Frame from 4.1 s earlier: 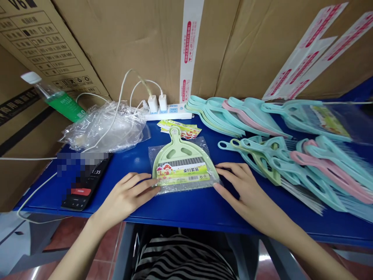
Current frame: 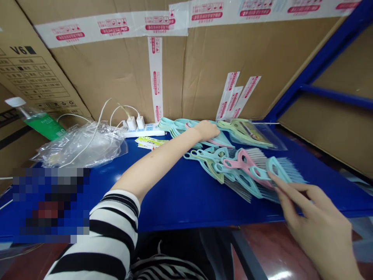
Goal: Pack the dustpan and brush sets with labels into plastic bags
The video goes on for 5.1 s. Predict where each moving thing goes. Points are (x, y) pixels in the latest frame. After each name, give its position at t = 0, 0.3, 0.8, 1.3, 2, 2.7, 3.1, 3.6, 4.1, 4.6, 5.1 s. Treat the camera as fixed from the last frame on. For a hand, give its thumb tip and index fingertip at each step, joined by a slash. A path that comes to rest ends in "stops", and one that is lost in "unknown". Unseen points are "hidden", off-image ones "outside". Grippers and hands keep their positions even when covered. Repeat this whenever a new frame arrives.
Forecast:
light blue dustpan: hidden (210, 131) (169, 165) (156, 184) (160, 189) (159, 185) (161, 185) (163, 185) (161, 187) (159, 186) (157, 185)
light blue hand brush: (279, 173) (282, 173) (249, 174) (171, 178) (154, 183) (156, 183) (158, 183) (159, 184) (158, 185) (156, 185) (154, 183)
right hand: (279, 185)/(278, 167) (277, 185)/(282, 170) (247, 190)/(244, 175) (168, 192)/(154, 182) (138, 197)/(134, 186) (159, 218)/(150, 190) (159, 207)/(145, 187) (160, 207)/(148, 181) (163, 206)/(153, 177) (168, 204)/(157, 175) (173, 203)/(164, 173)

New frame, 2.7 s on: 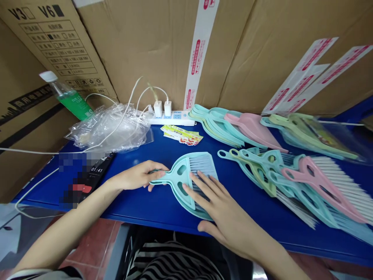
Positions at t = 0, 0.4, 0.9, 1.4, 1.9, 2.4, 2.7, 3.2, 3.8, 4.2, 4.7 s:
light blue dustpan: (194, 184) (196, 184) (197, 184) (193, 185) (192, 184) (189, 182) (184, 180) (179, 179) stops
light blue hand brush: (189, 180) (191, 180) (192, 181) (190, 182) (188, 181) (185, 179) (180, 176) (175, 176) stops
yellow-green paper label: hidden hidden hidden hidden hidden hidden hidden (182, 135) (180, 135) (181, 136) (185, 178)
left hand: (170, 176)/(171, 179) (172, 174)/(174, 177) (171, 173)/(175, 176) (164, 170)/(170, 173) (162, 169)/(169, 172) (157, 167)/(166, 169) (155, 164)/(162, 168) (149, 165)/(157, 170) stops
right hand: (192, 219)/(181, 186) (192, 208)/(175, 182) (193, 207)/(179, 176) (194, 206)/(184, 172) (199, 203)/(191, 171) (205, 204)/(199, 169) (207, 202)/(200, 168) (209, 158)/(198, 152) (200, 138)/(198, 145) (205, 139)/(199, 144) (188, 197)/(182, 187)

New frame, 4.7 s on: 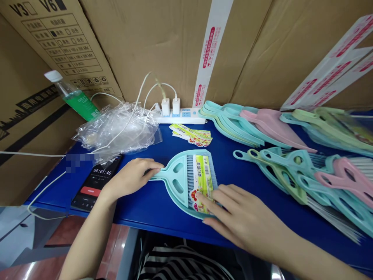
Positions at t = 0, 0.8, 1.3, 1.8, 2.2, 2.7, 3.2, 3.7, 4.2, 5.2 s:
light blue dustpan: (192, 183) (191, 182) (192, 184) (196, 186) (198, 187) (206, 183) (224, 180) (227, 172) (232, 172) (225, 176)
light blue hand brush: (187, 180) (187, 179) (188, 180) (191, 182) (193, 183) (198, 178) (215, 174) (219, 166) (223, 166) (217, 171)
yellow-green paper label: (202, 183) (204, 184) (205, 186) (208, 188) (210, 188) (217, 183) (238, 179) (242, 172) (249, 173) (238, 176)
clear plastic bag: hidden hidden hidden hidden hidden hidden (133, 130) (150, 140) (148, 153) (166, 168)
left hand: (160, 168)/(167, 173) (160, 168)/(168, 172) (161, 168)/(168, 172) (164, 169)/(170, 174) (165, 169)/(169, 173) (169, 169)/(172, 174) (148, 144)/(149, 135) (150, 155)/(160, 150) (164, 158)/(161, 148) (176, 168)/(179, 163)
right hand: (206, 205)/(197, 192) (196, 202)/(191, 162) (203, 201)/(191, 160) (211, 174)/(204, 151) (222, 157)/(211, 141) (219, 176)/(219, 144) (239, 170)/(221, 148) (242, 163)/(230, 140) (248, 162)/(230, 141) (240, 167)/(224, 148)

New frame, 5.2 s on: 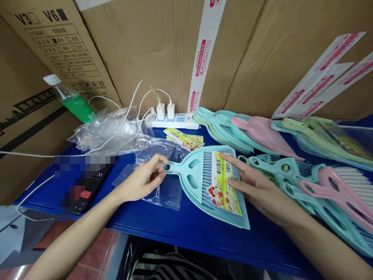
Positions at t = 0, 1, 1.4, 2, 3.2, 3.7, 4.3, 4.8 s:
light blue dustpan: (211, 182) (197, 182) (197, 184) (193, 185) (165, 178) (164, 179) (165, 182) (165, 182)
light blue hand brush: (203, 177) (192, 177) (191, 178) (188, 179) (161, 173) (161, 175) stops
yellow-green paper label: (224, 183) (210, 184) (211, 186) (205, 187) (177, 179) (177, 179) (178, 184) (177, 184)
clear plastic bag: (155, 173) (162, 172) (165, 178) (164, 179) (172, 184) (171, 185) (171, 190) (171, 190)
left hand: (165, 173)/(168, 168) (142, 153)/(148, 151) (150, 162)/(153, 167) (152, 163)/(149, 169) (127, 155)/(135, 154) (126, 159)/(139, 157) (127, 158)/(140, 156) (131, 156)/(141, 153)
right hand: (224, 174)/(213, 154) (213, 177)/(206, 156) (214, 178)/(205, 156) (213, 181)/(205, 155) (213, 186)/(199, 165) (209, 189)/(195, 168) (195, 185)/(188, 172) (195, 185)/(188, 170)

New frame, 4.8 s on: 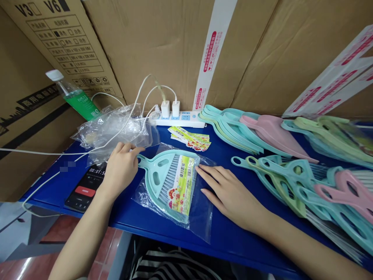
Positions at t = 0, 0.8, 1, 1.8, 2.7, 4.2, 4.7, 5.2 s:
light blue dustpan: (170, 182) (175, 180) (179, 179) (190, 173) (189, 172) (189, 172) (189, 172) (195, 174)
light blue hand brush: (167, 177) (171, 173) (175, 172) (189, 166) (189, 165) (188, 166) (189, 165) (194, 168)
yellow-green paper label: (182, 184) (183, 185) (186, 189) (191, 183) (189, 178) (190, 180) (190, 181) (195, 184)
clear plastic bag: (176, 190) (181, 191) (184, 194) (188, 186) (189, 184) (190, 183) (190, 183) (195, 186)
left hand: (135, 154)/(145, 152) (174, 222)/(183, 224) (170, 216)/(178, 231) (171, 194)/(176, 191) (176, 188)/(177, 188) (180, 188)/(180, 189) (173, 192)/(186, 191) (173, 193)/(173, 196)
right hand: (202, 186)/(194, 170) (218, 175)/(199, 159) (225, 177)/(207, 163) (229, 194)/(207, 175) (215, 191)/(219, 206) (214, 185)/(215, 197) (218, 191)/(218, 205) (224, 200)/(223, 213)

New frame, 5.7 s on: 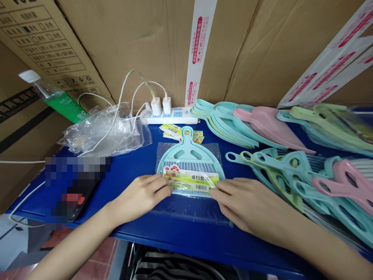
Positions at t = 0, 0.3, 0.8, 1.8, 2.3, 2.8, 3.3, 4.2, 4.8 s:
left hand: (169, 191)/(168, 193) (169, 194)/(166, 195) (168, 195)/(167, 195) (168, 195)/(166, 195) (169, 195)/(169, 194) (165, 192)/(164, 195) (166, 192)/(164, 196) (164, 188)/(165, 191) (155, 185)/(164, 191)
right hand: (221, 196)/(217, 205) (220, 199)/(223, 209) (220, 196)/(217, 197) (224, 189)/(216, 200) (225, 187)/(211, 197) (222, 190)/(215, 203) (219, 192)/(217, 205) (232, 196)/(215, 200) (240, 199)/(212, 196)

